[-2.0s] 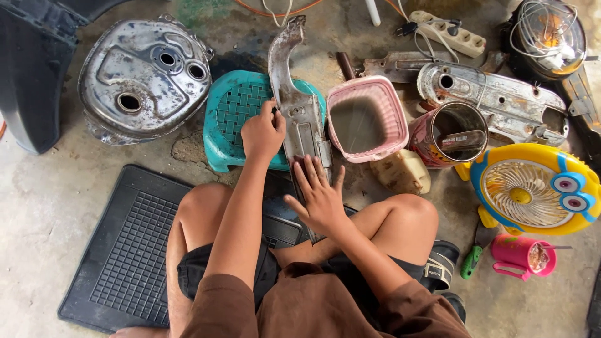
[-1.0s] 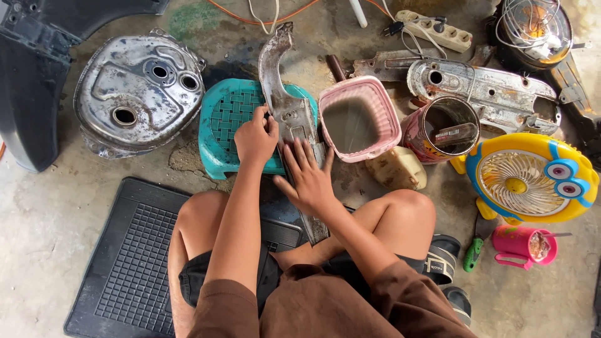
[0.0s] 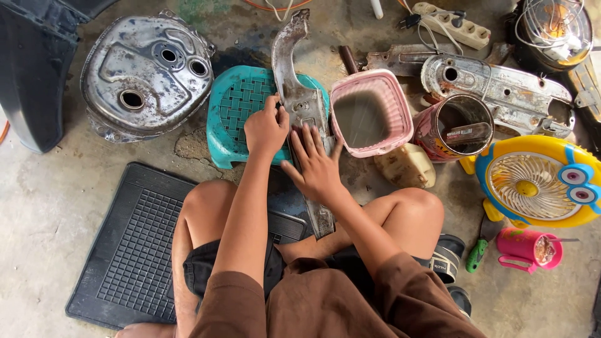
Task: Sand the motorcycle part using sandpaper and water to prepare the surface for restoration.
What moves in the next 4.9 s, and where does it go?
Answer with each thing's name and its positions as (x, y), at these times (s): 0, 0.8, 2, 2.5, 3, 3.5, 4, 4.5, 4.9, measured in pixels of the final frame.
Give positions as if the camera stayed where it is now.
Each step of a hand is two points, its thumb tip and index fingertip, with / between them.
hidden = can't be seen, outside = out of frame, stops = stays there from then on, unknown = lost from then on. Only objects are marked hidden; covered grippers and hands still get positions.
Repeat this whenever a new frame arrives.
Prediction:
small dark red sandpaper piece: (295, 131) (292, 129) (299, 142) (294, 132) (295, 118) (297, 125) (296, 141) (300, 171) (291, 143)
right hand: (282, 165)/(292, 133) (279, 164)/(290, 131) (284, 176)/(295, 143) (280, 168)/(291, 137) (278, 153)/(291, 122) (279, 162)/(292, 129) (281, 177)/(295, 142) (285, 208)/(297, 169) (276, 181)/(290, 146)

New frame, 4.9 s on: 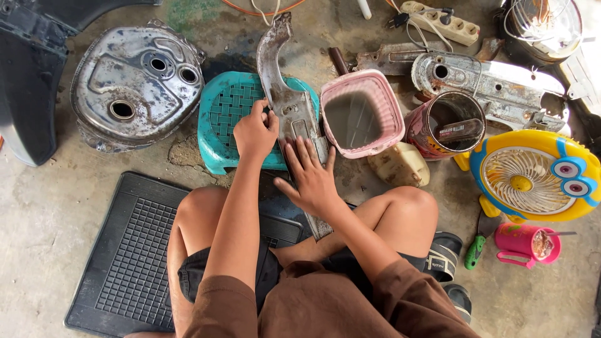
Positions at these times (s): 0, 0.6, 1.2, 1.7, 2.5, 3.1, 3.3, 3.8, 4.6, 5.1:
small dark red sandpaper piece: (287, 144) (302, 188) (297, 169) (297, 165) (287, 137) (306, 193) (306, 191) (287, 130) (289, 145) (301, 182)
right hand: (274, 183)/(286, 147) (302, 220)/(300, 190) (288, 200)/(293, 169) (285, 206)/(293, 167) (275, 174)/(283, 140) (297, 237)/(304, 196) (295, 232)/(302, 193) (272, 168)/(282, 135) (275, 187)/(285, 150) (289, 225)/(296, 182)

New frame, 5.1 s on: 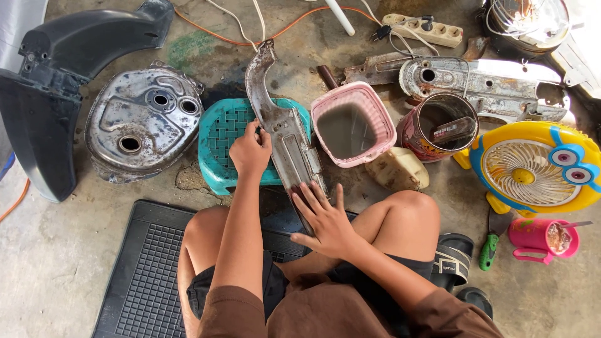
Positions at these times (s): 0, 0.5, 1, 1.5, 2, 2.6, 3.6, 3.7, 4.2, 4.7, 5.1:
small dark red sandpaper piece: (296, 192) (279, 145) (294, 187) (279, 146) (290, 177) (278, 148) (280, 157) (286, 173) (277, 145) (290, 183) (276, 141)
right hand: (288, 236)/(292, 193) (266, 184)/(274, 151) (287, 227)/(291, 189) (266, 184)/(274, 152) (280, 217)/(287, 180) (264, 185)/(274, 152) (268, 197)/(277, 161) (275, 213)/(283, 175) (264, 183)/(273, 150) (280, 222)/(288, 184) (263, 176)/(272, 145)

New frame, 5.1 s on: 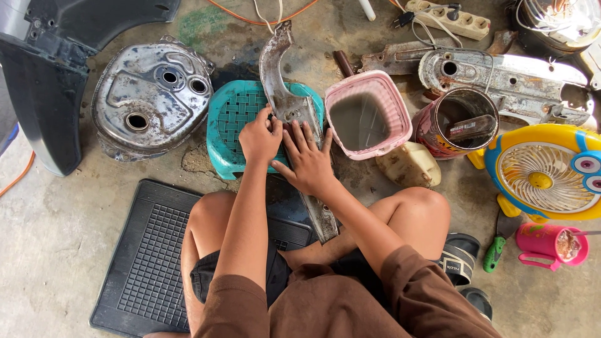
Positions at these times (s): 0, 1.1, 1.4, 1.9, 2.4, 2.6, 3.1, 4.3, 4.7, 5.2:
small dark red sandpaper piece: (288, 129) (288, 141) (298, 169) (288, 134) (300, 175) (293, 154) (295, 160) (291, 161) (287, 146) (286, 134)
right hand: (272, 165)/(283, 133) (272, 181)/(285, 144) (285, 210)/(295, 171) (270, 173)/(283, 139) (286, 217)/(297, 177) (278, 195)/(289, 157) (279, 203)/(291, 162) (281, 203)/(287, 162) (272, 190)/(284, 147) (267, 181)/(283, 142)

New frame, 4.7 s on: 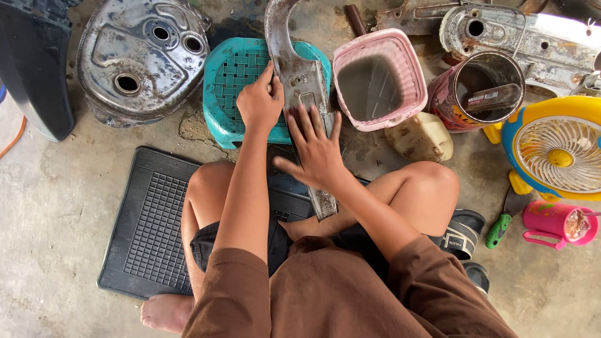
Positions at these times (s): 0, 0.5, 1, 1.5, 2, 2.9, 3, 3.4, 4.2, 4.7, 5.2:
small dark red sandpaper piece: (293, 114) (292, 100) (301, 140) (298, 134) hidden hidden hidden hidden (301, 137) (289, 108) (283, 93)
left hand: (275, 77)/(272, 61) (276, 78)/(273, 63) (274, 78)/(272, 64) (275, 77)/(274, 65) (275, 76)/(275, 66) (268, 77)/(259, 52) (270, 80)/(260, 53) (272, 84)/(258, 50) (268, 81)/(249, 50) stops
right hand: (275, 161)/(289, 115) (270, 151)/(288, 109) (282, 191)/(296, 142) (278, 185)/(291, 134) (271, 161)/(286, 109) (278, 189)/(291, 138) (273, 181)/(289, 130) (270, 188)/(288, 132) (281, 189)/(294, 137) (267, 162)/(283, 114) (261, 144)/(278, 100)

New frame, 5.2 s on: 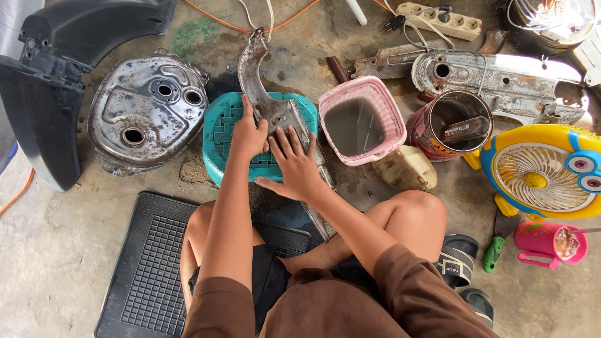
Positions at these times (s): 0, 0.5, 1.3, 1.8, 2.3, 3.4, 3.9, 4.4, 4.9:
small dark red sandpaper piece: (275, 136) (286, 161) (284, 154) (293, 172) (278, 141) (289, 167) (290, 167) (273, 132) (283, 153)
right hand: (257, 184)/(272, 142) (270, 210)/(282, 165) (267, 201)/(278, 158) (279, 224)/(288, 176) (259, 190)/(272, 146) (275, 218)/(284, 171) (275, 216)/(285, 170) (256, 177)/(269, 137) (268, 200)/(279, 157)

